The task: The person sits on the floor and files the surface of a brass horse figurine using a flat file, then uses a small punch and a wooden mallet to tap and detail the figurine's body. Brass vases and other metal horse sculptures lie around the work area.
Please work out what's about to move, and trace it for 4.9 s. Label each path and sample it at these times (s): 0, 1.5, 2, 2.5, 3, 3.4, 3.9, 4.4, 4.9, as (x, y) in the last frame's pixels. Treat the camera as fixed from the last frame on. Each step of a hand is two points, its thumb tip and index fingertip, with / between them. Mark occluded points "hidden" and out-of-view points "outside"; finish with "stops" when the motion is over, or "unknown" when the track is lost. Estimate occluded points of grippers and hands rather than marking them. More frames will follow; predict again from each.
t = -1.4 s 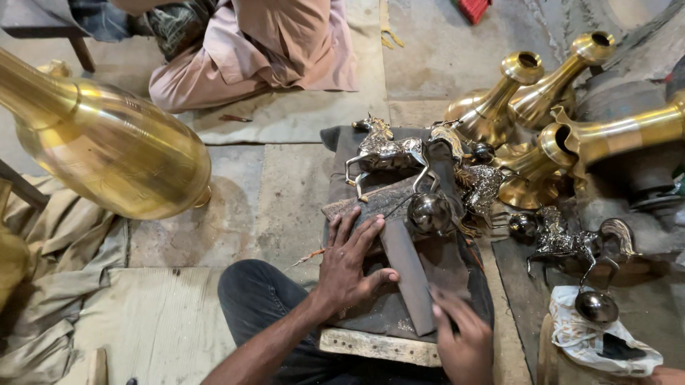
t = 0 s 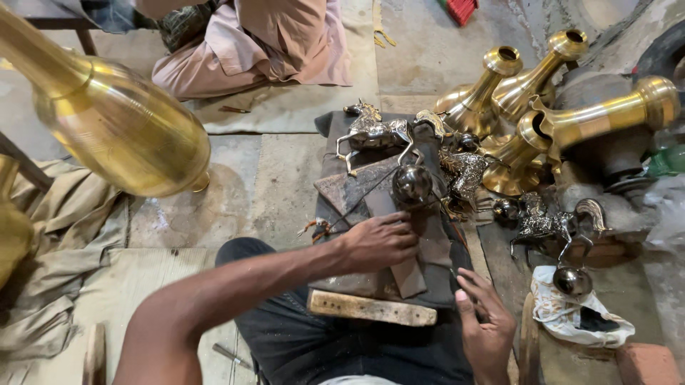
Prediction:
metal horse figurine on a ball: (381, 134) (381, 134) (385, 134) (405, 192) (407, 194) (405, 195) stops
flat grey rectangular file: (395, 246) (150, 346) stops
small dark metal punch: (458, 278) (469, 198) (430, 175) (429, 278) (430, 277) (437, 277) (438, 277) (437, 284) (435, 292)
thin black and orange cord: (359, 203) (359, 203) (359, 203) (359, 203) (359, 203) (359, 203) (383, 242) (387, 254) (391, 235)
left hand: (394, 254)/(416, 245) (298, 187)/(283, 167) (364, 131)/(352, 144) (359, 192)/(356, 195) (358, 250)/(359, 197) (361, 262)/(372, 231) (333, 235)/(330, 235) (363, 248)/(360, 245) (332, 215)/(332, 211)
right hand: (462, 292)/(462, 277) (453, 186)/(464, 203) (386, 183)/(420, 168) (397, 285)/(421, 265) (401, 284)/(419, 254) (399, 287)/(416, 256) (399, 286)/(422, 262) (398, 291)/(421, 268) (398, 298)/(423, 294)

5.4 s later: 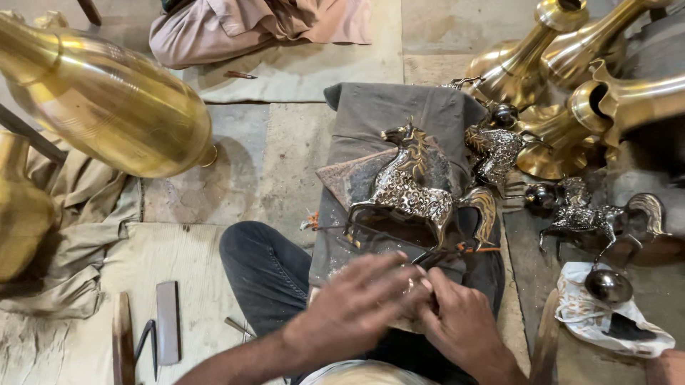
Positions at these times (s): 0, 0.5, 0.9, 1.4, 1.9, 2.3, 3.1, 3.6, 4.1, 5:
small dark metal punch: (413, 280) (401, 232) (389, 187) (421, 194) (435, 194) (448, 209) (454, 212) (458, 213) (456, 212) (351, 151)
tapered light-tipped wooden mallet stick: (546, 339) (546, 339) (546, 339) (545, 337) (547, 333) (583, 271) (491, 226) (524, 233) (544, 244) (544, 271)
left hand: (389, 308)/(414, 284) (372, 293)/(397, 270) (400, 211)/(400, 193) (417, 203)/(432, 188) (423, 209)/(451, 180) (421, 225)/(458, 197) (425, 225)/(465, 204) (426, 227)/(467, 202) (425, 228)/(466, 203) (361, 180)/(360, 151)
right hand: (418, 297)/(431, 284) (482, 292)/(495, 265) (499, 307)/(511, 291) (522, 304)/(551, 287) (529, 344)/(559, 349) (529, 324)/(555, 311) (510, 300)/(545, 262) (524, 300)/(556, 274) (531, 307)/(557, 282) (522, 289)/(542, 282)

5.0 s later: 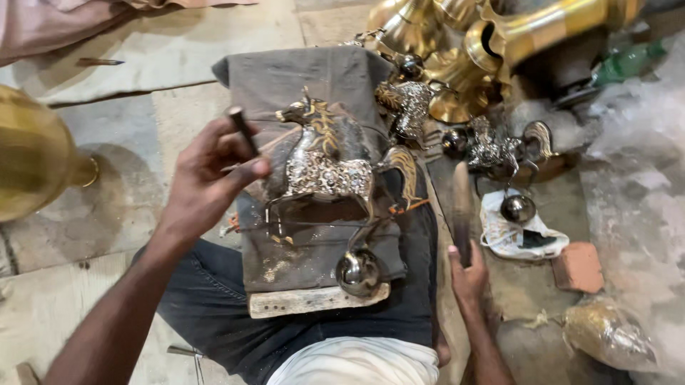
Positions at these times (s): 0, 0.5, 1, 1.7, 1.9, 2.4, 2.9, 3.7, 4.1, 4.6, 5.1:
small dark metal punch: (246, 136) (257, 185) (248, 195) (261, 172) (263, 171) (256, 175) (255, 184) (249, 195) (253, 208) (256, 220) (255, 225)
tapered light-tipped wooden mallet stick: (461, 216) (417, 248) stops
dark brown wooden mallet bar: (489, 310) (489, 334) (502, 273) (376, 123) (356, 91) (336, 103) (358, 107) (308, 101) (336, 118) (327, 132) (330, 142)
left hand: (267, 167)/(258, 133) (263, 209)/(257, 177) (267, 218)/(255, 191) (267, 191)/(254, 152) (265, 187)/(257, 148) (265, 194)/(249, 157) (265, 193)/(250, 167) (267, 208)/(243, 185) (265, 215)/(244, 197) (269, 221)/(244, 210) (267, 225)/(236, 205)
right hand: (448, 232)/(464, 220) (467, 312)/(509, 319) (465, 289)/(471, 271) (402, 176)/(406, 136) (400, 149)/(389, 97) (404, 117)/(382, 76) (384, 109)/(366, 75) (363, 117)/(345, 68) (368, 111)/(341, 93) (342, 124)/(335, 107) (346, 141)/(323, 114)

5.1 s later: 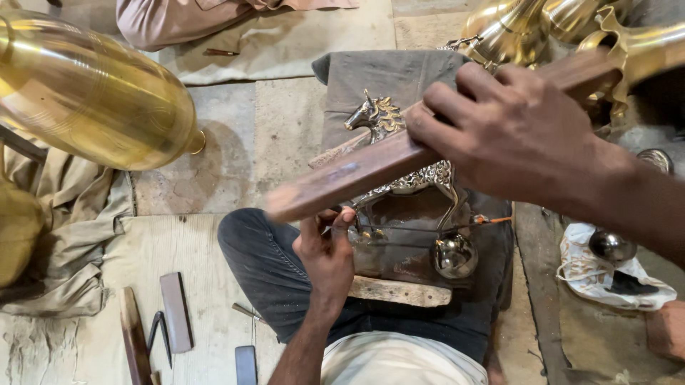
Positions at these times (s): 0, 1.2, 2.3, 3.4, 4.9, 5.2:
small dark metal punch: (335, 211) (334, 216) (341, 216) (398, 179) (378, 185) (378, 185)
dark brown wooden mallet bar: (433, 139) (449, 138) (426, 153) (505, 199) (471, 208) (470, 207)
left hand: (345, 213)/(322, 189) (343, 219)/(326, 202) (353, 221)/(337, 205) (372, 194)/(401, 166) (359, 190)/(388, 164) (357, 194)/(388, 167)
right hand: (441, 142)/(423, 114) (440, 151)/(425, 120) (438, 163)/(421, 137) (502, 226)/(530, 186) (514, 239)/(510, 192) (514, 241)/(511, 195)

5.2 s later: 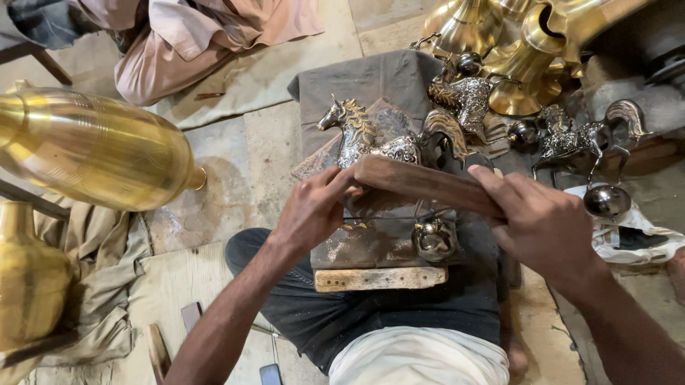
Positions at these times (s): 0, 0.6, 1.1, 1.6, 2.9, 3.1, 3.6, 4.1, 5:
small dark metal punch: (355, 184) (359, 177) (357, 174) (353, 172) (347, 171) (346, 174) (344, 175) (343, 178) (313, 158)
dark brown wooden mallet bar: (447, 189) (463, 186) (459, 177) (451, 168) (447, 156) (435, 160) (430, 164) (427, 169) (444, 144)
left hand: (339, 196)/(360, 166) (333, 196)/(356, 164) (332, 197)/(356, 162) (331, 195)/(352, 161) (332, 193)/(346, 159) (336, 193)/(344, 160) (322, 196)/(344, 161) (332, 195)/(344, 162) (326, 177)/(319, 147)
right hand: (497, 215)/(479, 171) (480, 208)/(484, 163) (480, 205)/(484, 153) (480, 187)/(473, 142) (470, 177)/(462, 135) (460, 187)/(460, 141) (475, 189)/(456, 144) (468, 194)/(449, 148) (464, 180)/(473, 143)

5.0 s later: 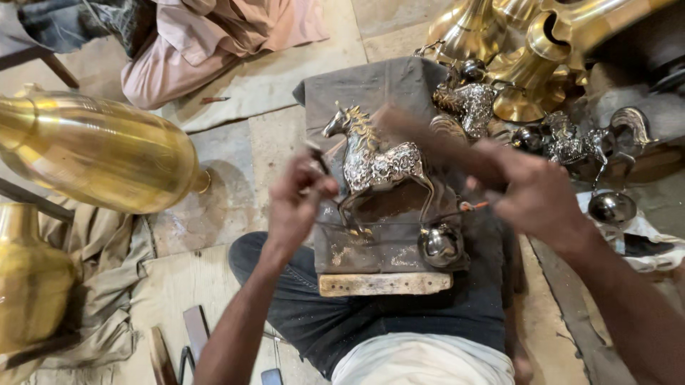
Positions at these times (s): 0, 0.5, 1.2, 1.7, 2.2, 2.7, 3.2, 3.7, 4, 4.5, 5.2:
metal horse figurine on a ball: (383, 166) (379, 164) (372, 159) (370, 148) stops
small dark metal punch: (319, 163) (298, 131) (312, 124) (404, 151) (402, 154) (400, 144) (401, 145) (401, 143) (396, 152) (394, 151) (402, 144)
dark brown wooden mallet bar: (449, 150) (466, 92) (467, 110) (478, 156) (499, 163) (521, 146) (531, 135) (537, 125) (467, 156) (463, 154) (573, 119)
left hand: (332, 182)/(325, 151) (323, 134)/(301, 119) (333, 138)/(316, 115) (391, 171)/(407, 138) (378, 175)/(396, 143) (378, 166)/(395, 137) (385, 165)/(398, 136) (389, 163)/(398, 135) (384, 165)/(396, 134) stops
right hand: (469, 186)/(478, 149) (454, 143)/(479, 122) (448, 154)/(473, 133) (474, 206)/(496, 158) (501, 195)/(530, 149) (507, 183)/(549, 139) (503, 181)/(543, 138) (497, 176)/(532, 131) (501, 187)/(505, 148) (500, 191)/(499, 154) (501, 178)/(523, 150)

